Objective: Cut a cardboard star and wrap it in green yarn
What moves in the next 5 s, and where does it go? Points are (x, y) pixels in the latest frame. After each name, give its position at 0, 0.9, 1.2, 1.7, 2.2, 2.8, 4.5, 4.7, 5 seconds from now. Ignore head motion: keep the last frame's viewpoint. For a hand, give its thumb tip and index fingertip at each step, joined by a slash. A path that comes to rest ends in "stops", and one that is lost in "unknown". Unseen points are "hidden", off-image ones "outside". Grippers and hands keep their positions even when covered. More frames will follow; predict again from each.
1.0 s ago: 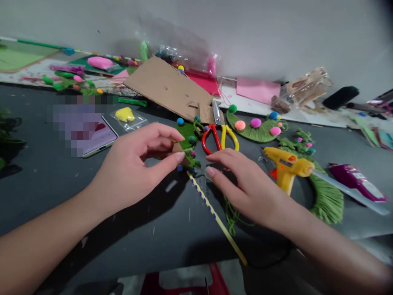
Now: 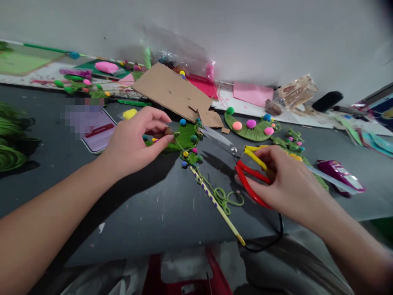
small cardboard star: (170, 133) (173, 138) (169, 131) (177, 141) (180, 144) (187, 150) (194, 161) (197, 163) (193, 159)
red and yellow scissors: (241, 157) (226, 170) (227, 162) (225, 129) (220, 135) (225, 135) stops
yellow hot glue gun: (295, 159) (295, 159) (295, 159) (295, 159) (295, 159) (295, 159) (295, 159) (278, 163) (285, 149)
left hand: (170, 139)/(168, 125) (173, 144)/(174, 132) (171, 135)/(165, 123) (181, 144)/(172, 135) (182, 145)/(174, 135) (191, 149)/(181, 141) (194, 153)/(186, 152) (195, 155)/(188, 154) (192, 150)/(184, 149)
right hand: (242, 174)/(253, 161) (232, 182)/(250, 184) (235, 176)/(249, 179) (227, 136)/(235, 142) (223, 139)/(228, 145) (198, 155)/(197, 159) (277, 181)/(282, 193) (269, 170)/(275, 179) (261, 159)/(260, 163)

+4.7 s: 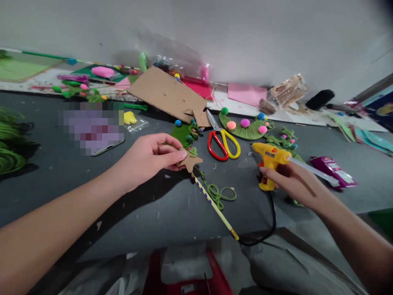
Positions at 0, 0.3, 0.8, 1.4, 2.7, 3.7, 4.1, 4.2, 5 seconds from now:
small cardboard star: (191, 161) (187, 157) (183, 157) (185, 158) (185, 159) (185, 158) stops
yellow hot glue gun: (270, 159) (274, 145) (229, 156) (227, 158) (227, 158) (226, 158) (229, 158) (231, 158) (259, 143)
left hand: (189, 153)/(182, 152) (185, 149)/(178, 148) (185, 150)/(177, 148) (185, 151)/(178, 149) (183, 153)/(177, 150) (184, 152)/(178, 149) (182, 151)/(176, 149) stops
right hand: (261, 166)/(267, 175) (253, 155)/(253, 160) (220, 169)/(217, 172) (220, 173)/(215, 172) (217, 176)/(216, 177) (217, 177)/(205, 157) (219, 176)/(217, 176) (220, 176)/(218, 174) (246, 149)/(248, 155)

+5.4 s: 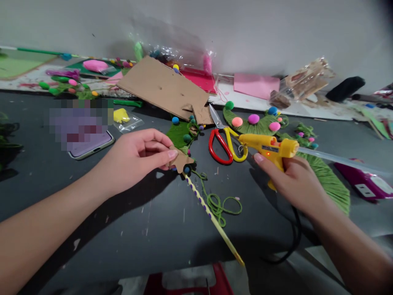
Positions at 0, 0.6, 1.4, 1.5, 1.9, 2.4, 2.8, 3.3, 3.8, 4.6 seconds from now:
small cardboard star: (181, 161) (182, 161) (186, 161) (187, 160) (188, 163) (185, 167) (185, 169) (185, 171) (185, 162) (185, 160)
yellow hot glue gun: (270, 150) (280, 154) (277, 156) stops
left hand: (177, 154)/(172, 152) (178, 153)/(172, 151) (183, 158)/(174, 152) (182, 157)/(173, 153) (177, 160)/(175, 153) (176, 161)/(182, 158) (176, 165)/(187, 166) (176, 167)/(188, 170) (172, 153)/(176, 151) (181, 166)/(181, 170)
right hand: (255, 156)/(263, 170) (262, 165)/(282, 179) (195, 168)/(200, 160) (192, 164)/(195, 160) (194, 163)/(197, 167) (190, 168)/(194, 171) (189, 169)/(196, 175) (186, 171)/(194, 176) (192, 162)/(197, 167) (191, 164)/(195, 162)

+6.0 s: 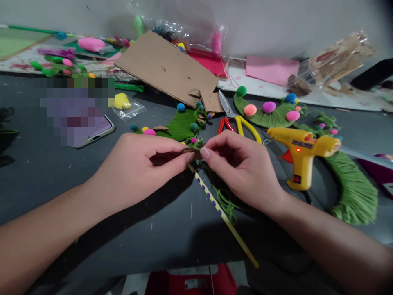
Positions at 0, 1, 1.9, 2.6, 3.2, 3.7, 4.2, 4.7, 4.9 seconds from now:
small cardboard star: (194, 152) (196, 154) (196, 157) (194, 158) (188, 161) (188, 160) (187, 160) (185, 164) (185, 165)
left hand: (191, 158)/(190, 162) (192, 160)/(193, 163) (192, 161)/(193, 166) (191, 156)/(192, 162) (181, 152)/(179, 168) (185, 152)/(180, 164) (191, 153)/(184, 162) (193, 158)/(187, 167) (191, 157)/(186, 166)
right hand: (201, 154)/(205, 155) (205, 155)/(208, 157) (205, 153)/(207, 150) (214, 157)/(209, 147) (205, 164)/(204, 158) (207, 164)/(204, 165) (203, 173)/(195, 176) (203, 179)/(194, 182) (203, 183)/(198, 187)

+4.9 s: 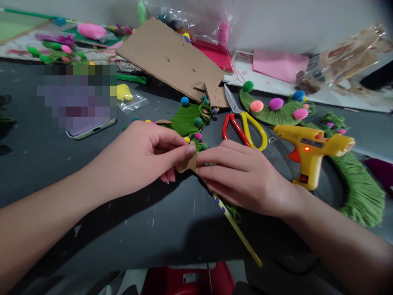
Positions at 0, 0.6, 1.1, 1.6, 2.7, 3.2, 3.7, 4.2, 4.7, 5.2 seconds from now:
small cardboard star: (189, 160) (190, 160) (193, 164) (193, 164) (193, 165) (194, 168) (195, 167) (196, 168) (196, 168) (193, 163)
left hand: (195, 152)/(190, 161) (197, 153)/(189, 165) (198, 157)/(194, 168) (196, 157)/(194, 168) (198, 155)/(193, 169) (198, 159)/(189, 173) (199, 158)/(194, 171) (198, 158)/(196, 169) (199, 158)/(196, 170) (194, 155)/(192, 166)
right hand: (208, 179)/(202, 183) (209, 174)/(197, 176) (205, 161)/(202, 163) (207, 159)/(205, 162) (205, 163)/(205, 166) (205, 162)/(206, 167) (202, 163)/(211, 167) (206, 161)/(211, 167) (207, 162)/(210, 167) (207, 165)/(203, 158)

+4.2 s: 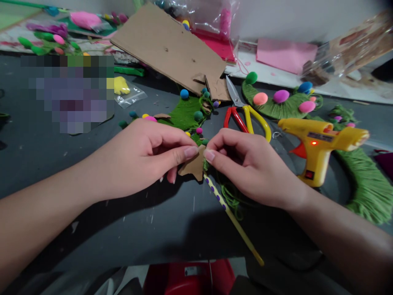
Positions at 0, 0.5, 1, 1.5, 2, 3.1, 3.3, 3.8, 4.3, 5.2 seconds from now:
small cardboard star: (195, 164) (195, 164) (192, 158) (194, 145) (198, 137) (198, 149) (197, 150) (196, 150) (197, 151) (199, 151)
left hand: (198, 153)/(196, 164) (198, 153)/(195, 166) (194, 150)/(191, 161) (198, 135)/(194, 142) (184, 134)/(181, 127) (183, 143)/(187, 148) (184, 142)/(186, 147) (182, 145)/(186, 152) (187, 148)/(190, 155) (187, 148)/(189, 155)
right hand: (206, 156)/(211, 163) (207, 158)/(211, 163) (207, 160)/(203, 153) (203, 163)/(203, 139) (203, 151)/(210, 153) (201, 157)/(203, 164) (202, 159)/(204, 165) (202, 158)/(203, 161) (204, 152)/(207, 153) (208, 153)/(211, 157)

